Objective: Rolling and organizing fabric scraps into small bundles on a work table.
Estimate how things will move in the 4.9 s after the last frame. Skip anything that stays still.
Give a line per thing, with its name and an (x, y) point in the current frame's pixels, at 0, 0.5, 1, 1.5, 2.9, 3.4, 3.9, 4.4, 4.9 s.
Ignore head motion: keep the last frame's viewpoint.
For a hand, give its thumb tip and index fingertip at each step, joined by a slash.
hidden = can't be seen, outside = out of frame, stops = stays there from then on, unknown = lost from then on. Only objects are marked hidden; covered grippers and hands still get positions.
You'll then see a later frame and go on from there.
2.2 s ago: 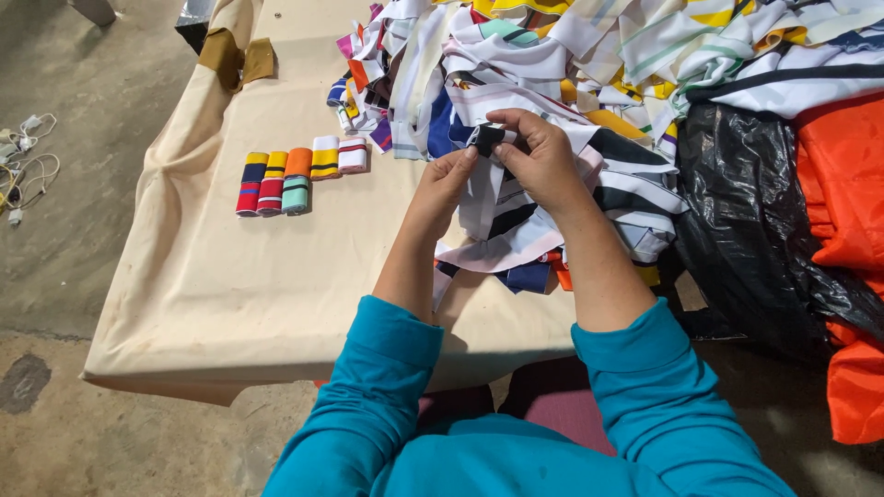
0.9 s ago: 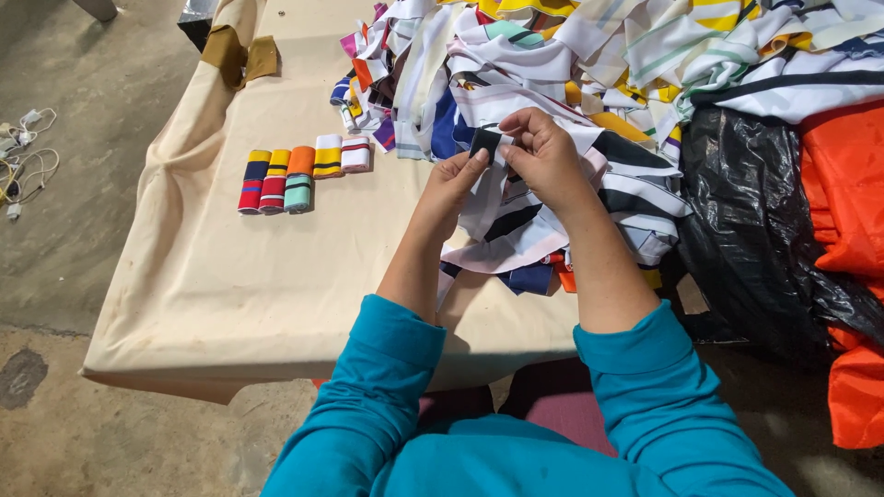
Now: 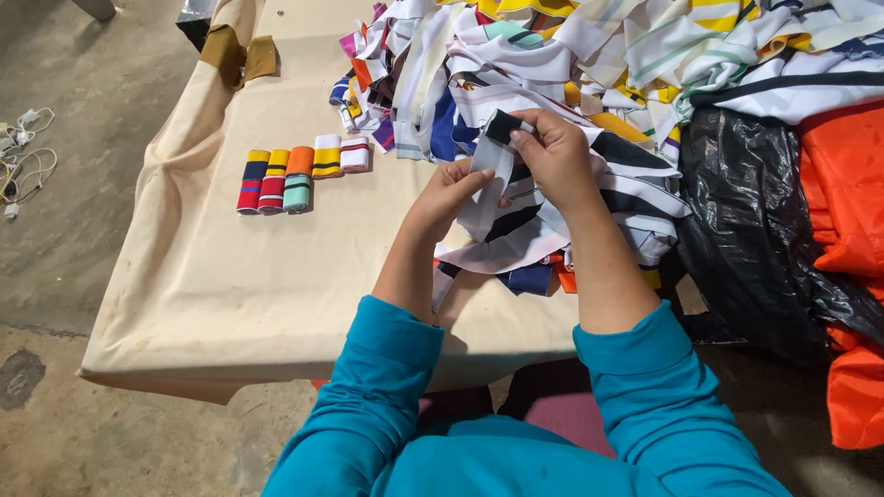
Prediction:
black and white fabric strip: (495, 149) (489, 150) (477, 160) (472, 160) (469, 156) (479, 163) (487, 153) (478, 163) (479, 164)
left hand: (498, 175)/(507, 175) (503, 159)/(510, 170) (474, 156)/(483, 169) (485, 156)/(489, 163) (470, 156)/(483, 151) (484, 160)/(495, 172) (486, 159)/(494, 169) (472, 157)/(484, 166) (469, 160)/(479, 168)
right hand: (515, 128)/(504, 117) (498, 141)/(494, 135) (495, 150)/(482, 137) (496, 165)/(474, 141) (473, 191)/(487, 119) (487, 157)/(487, 150) (498, 143)/(498, 136) (492, 162)/(483, 147) (501, 166)/(484, 148)

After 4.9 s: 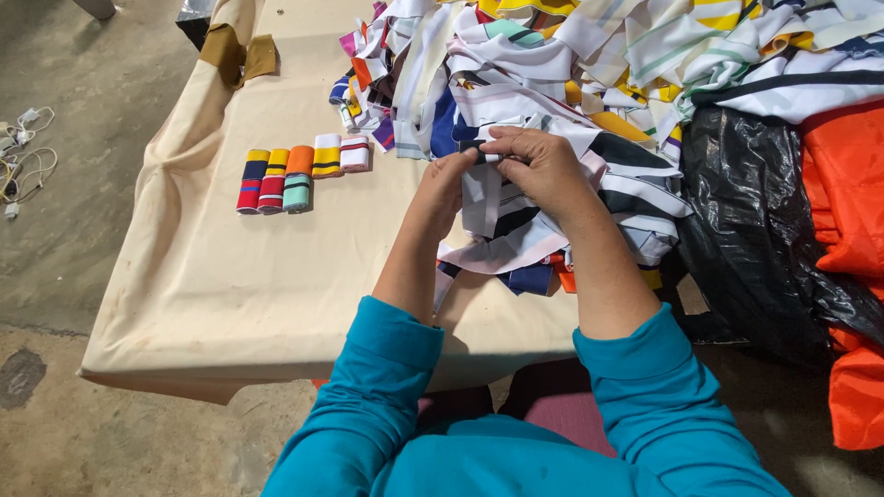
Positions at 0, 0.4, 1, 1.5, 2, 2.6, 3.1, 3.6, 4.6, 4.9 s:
left hand: (469, 159)/(479, 167) (490, 162)/(496, 155) (487, 169)/(491, 172) (463, 142)/(489, 153) (488, 161)/(495, 154) (491, 161)/(495, 151) (477, 150)/(490, 159) (490, 161)/(495, 158) (474, 148)/(489, 149) (481, 153)/(489, 154)
right hand: (501, 165)/(484, 147) (497, 149)/(494, 116) (503, 157)/(497, 138) (511, 156)/(486, 139) (507, 141)/(502, 109) (503, 159)/(495, 138) (507, 160)/(491, 141) (500, 156)/(496, 122) (509, 154)/(489, 141) (519, 153)/(487, 138)

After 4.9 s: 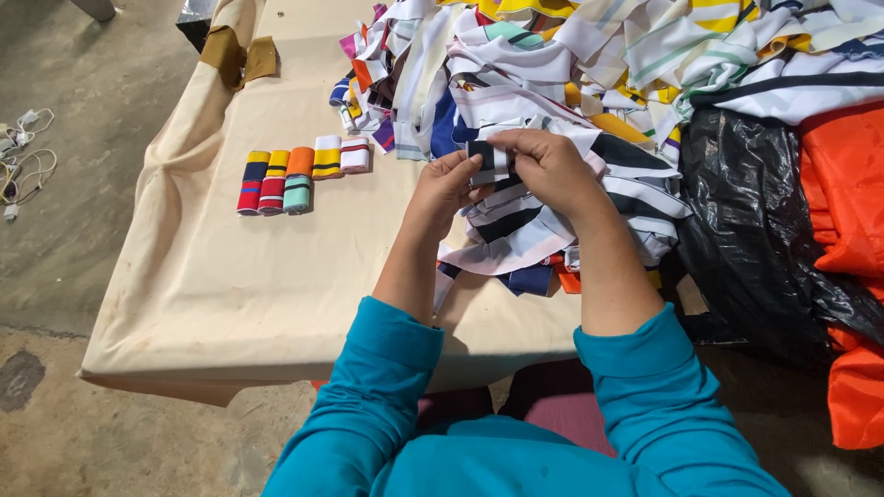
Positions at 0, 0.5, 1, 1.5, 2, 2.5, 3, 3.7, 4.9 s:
black and white fabric strip: (486, 157) (487, 159) (490, 163) (483, 146) (486, 147) (492, 144) (492, 145) (321, 177) (329, 190)
left hand: (481, 155)/(489, 156) (488, 169)/(492, 151) (485, 174)/(480, 131) (482, 154)/(480, 142) (485, 161)/(487, 141) (488, 160)/(485, 135) (484, 156)/(469, 119) (314, 181)/(291, 144) (315, 195)/(297, 157)
right hand: (518, 155)/(487, 140) (496, 150)/(489, 138) (500, 168)/(493, 156) (487, 153)/(490, 146) (493, 156)/(495, 152) stops

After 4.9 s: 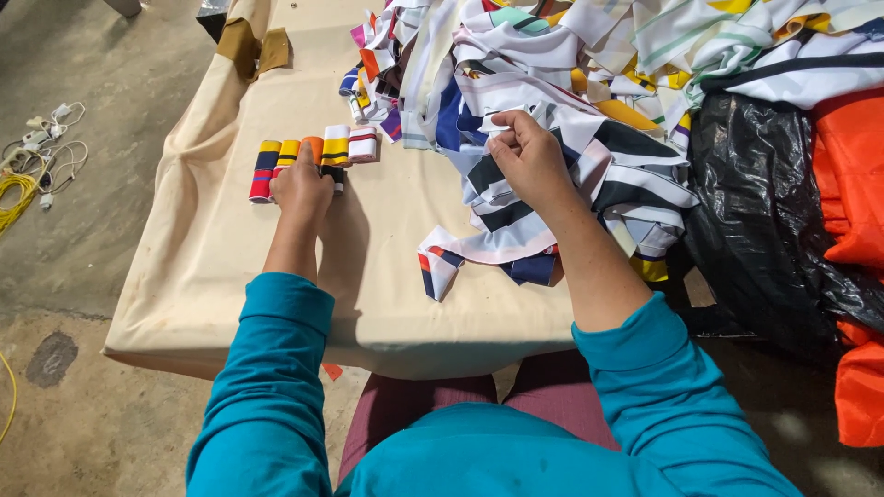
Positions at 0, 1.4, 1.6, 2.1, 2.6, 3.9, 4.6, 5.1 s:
navy, orange and white fabric strip: (507, 243) (507, 243) (507, 243) (507, 243) (453, 194) (427, 131) (371, 138) (496, 140)
left hand: (322, 183)/(304, 146) (328, 193)/(333, 174) (332, 194)/(346, 174) (402, 194)/(408, 178) (454, 179)/(456, 176) (414, 105)/(425, 92) (355, 62)/(373, 50) (471, 140)/(475, 163)
right hand: (494, 139)/(494, 122) (493, 142)/(490, 123) (493, 142)/(492, 123) (492, 135)/(488, 127) (465, 182)/(460, 138) (437, 187)/(443, 190) (446, 192)/(425, 188) (536, 106)/(525, 101)

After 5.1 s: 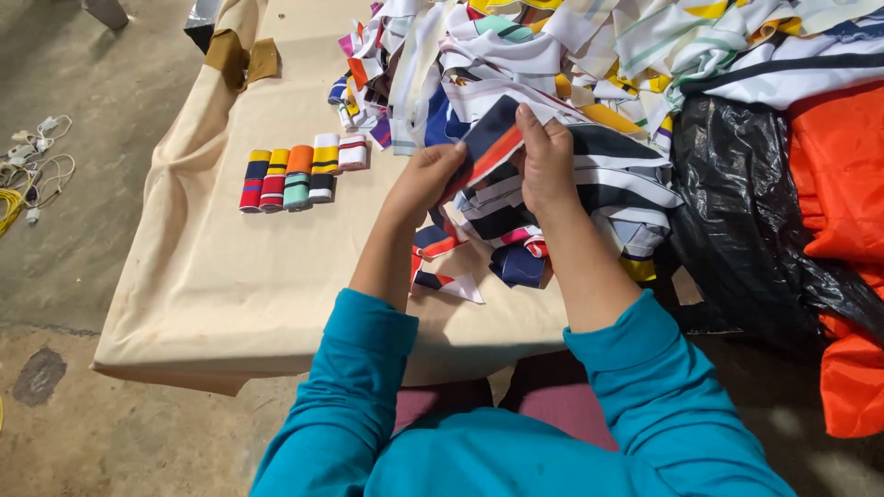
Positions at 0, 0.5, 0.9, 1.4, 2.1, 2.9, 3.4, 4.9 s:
navy, orange and white fabric strip: (486, 145) (455, 147) (466, 172) (479, 173) (496, 192) (485, 199) stops
left hand: (461, 145)/(465, 168) (458, 145)/(470, 129) (457, 151)/(476, 161) (453, 223)/(467, 232) (490, 148)/(497, 151) (451, 138)/(481, 149) (467, 149)/(478, 154) (472, 153)/(485, 160)
right hand: (525, 110)/(514, 106) (473, 165)/(453, 129) (468, 153)/(465, 125) (531, 85)/(532, 84) (493, 101)/(491, 103) (481, 147)/(468, 140) (486, 136)/(470, 113) (486, 127)/(476, 120)

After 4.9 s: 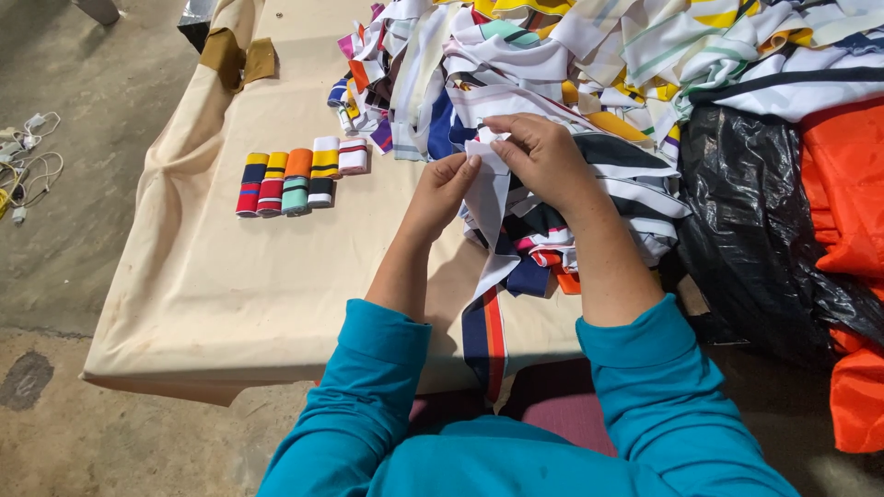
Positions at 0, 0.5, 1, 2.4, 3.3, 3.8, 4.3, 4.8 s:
left hand: (477, 160)/(490, 167) (497, 173)/(502, 163) (484, 165)/(494, 161) (468, 150)/(482, 152) (483, 162)/(488, 169) (464, 153)/(475, 161) (468, 150)/(480, 154) (472, 150)/(474, 128)
right hand: (494, 135)/(484, 128) (497, 140)/(491, 140) (497, 143)/(490, 134) (502, 125)/(498, 111) (498, 132)/(494, 126) (489, 161)/(473, 149) (494, 156)/(477, 143) (494, 136)/(487, 115)

